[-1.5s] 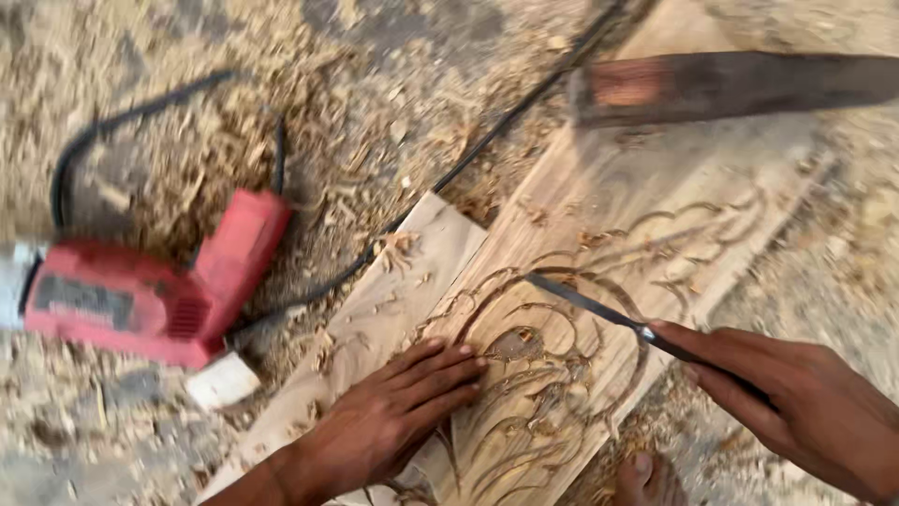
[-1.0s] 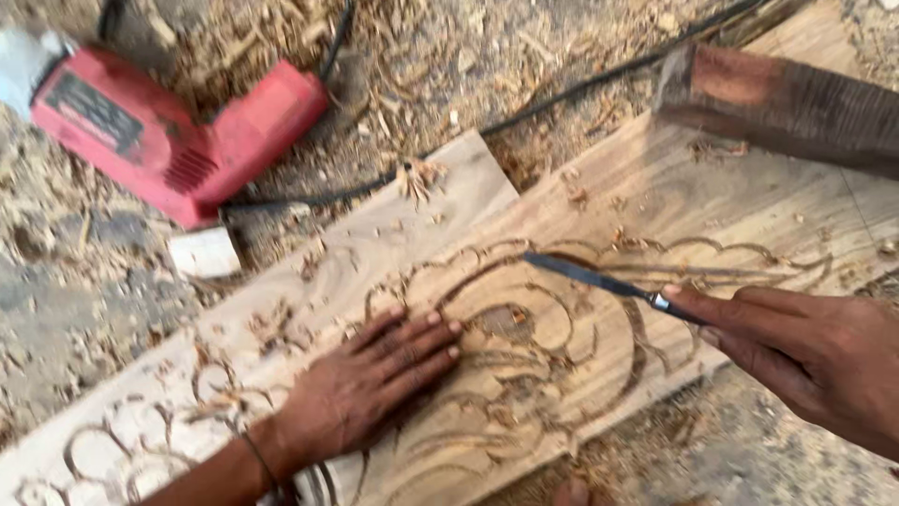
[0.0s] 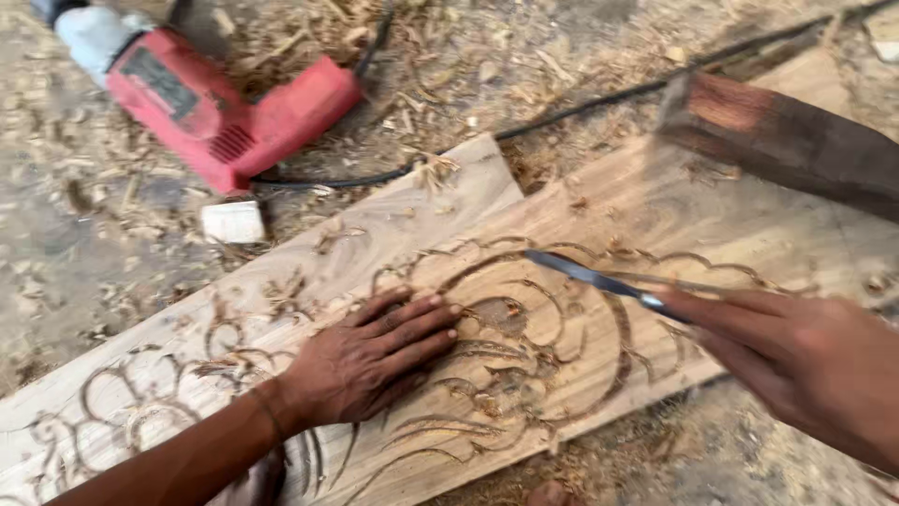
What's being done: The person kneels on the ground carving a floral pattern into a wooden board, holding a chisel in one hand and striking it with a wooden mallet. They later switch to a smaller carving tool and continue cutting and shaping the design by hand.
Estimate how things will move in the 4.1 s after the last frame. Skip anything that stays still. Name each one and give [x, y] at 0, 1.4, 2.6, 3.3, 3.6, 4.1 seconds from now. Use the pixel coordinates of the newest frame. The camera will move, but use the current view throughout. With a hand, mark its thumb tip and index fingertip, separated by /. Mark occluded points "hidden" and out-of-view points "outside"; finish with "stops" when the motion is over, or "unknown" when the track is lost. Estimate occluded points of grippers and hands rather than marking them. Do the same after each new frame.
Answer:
dark-handled steel chisel: [649, 301] [657, 247] [704, 244] [712, 262] [735, 299] [769, 260]
left hand: [425, 376]/[452, 329] [436, 366]/[464, 320] [459, 347]/[469, 294] [496, 405]/[552, 385] [481, 411]/[493, 384] [467, 381]/[505, 335]
right hand: [695, 339]/[657, 289] [703, 283]/[665, 243] [755, 286]/[720, 246] [747, 316]/[719, 274] [754, 350]/[722, 308] [789, 321]/[754, 283]

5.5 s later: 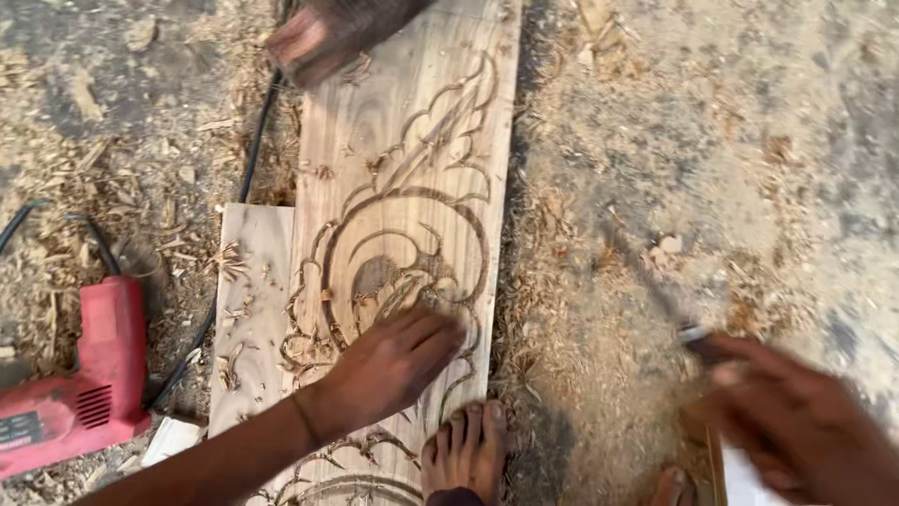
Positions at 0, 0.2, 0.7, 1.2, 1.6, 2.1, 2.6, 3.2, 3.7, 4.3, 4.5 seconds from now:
dark-handled steel chisel: [691, 335] [578, 351] [561, 349] [437, 158] [434, 168] [473, 170] [464, 163] [444, 165] [423, 175] [409, 200] [401, 210]
dark wooden block mallet: [358, 22] [358, 22] [358, 22] [358, 22] [358, 22] [372, 13] [258, 98] [159, 132] [127, 156] outside [9, 234]
left hand: [452, 361]/[456, 336] [476, 380]/[480, 343] [538, 343]/[565, 323] [450, 167]/[454, 159] [451, 179]/[449, 176] [492, 186]/[488, 178] [486, 175]/[476, 168] [467, 173]/[454, 179] [448, 181]/[439, 181] [427, 199]/[422, 200] [422, 210]/[416, 210]
right hand: [726, 380]/[710, 364] [616, 394]/[604, 367] [595, 361]/[573, 339] [532, 93]/[526, 24] [487, 34]/outside [484, 23]/outside [518, 37]/outside [478, 26]/outside [441, 38]/outside [403, 72]/[288, 0] [402, 86]/[288, 25]

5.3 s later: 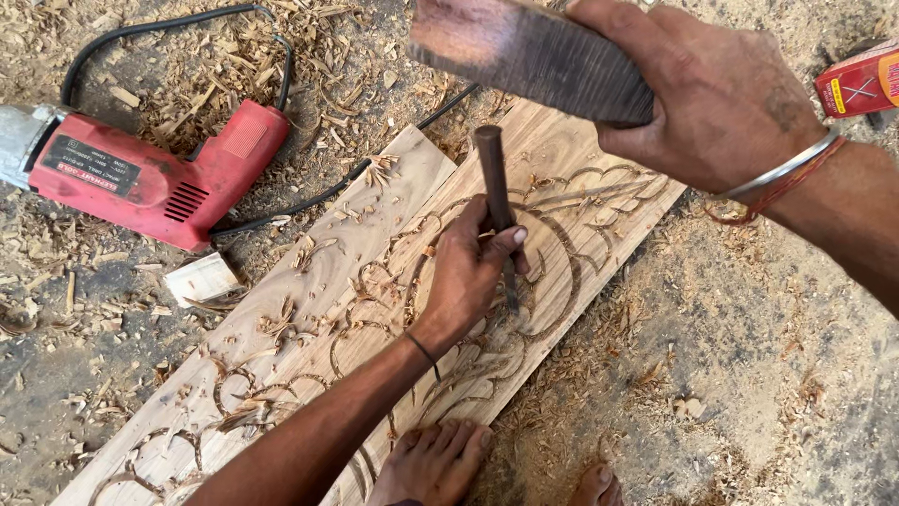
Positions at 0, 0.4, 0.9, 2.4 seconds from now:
dark-handled steel chisel: [501, 216] [517, 212] [504, 216] [471, 242]
dark wooden block mallet: [604, 79] [597, 89] [576, 78] hidden
left hand: [521, 230]/[513, 227] [538, 225]/[526, 224] [525, 229]/[516, 226] [495, 251]/[484, 247]
right hand: [603, 129]/[581, 12] [600, 135]/[562, 33] [576, 131]/[533, 40] unknown

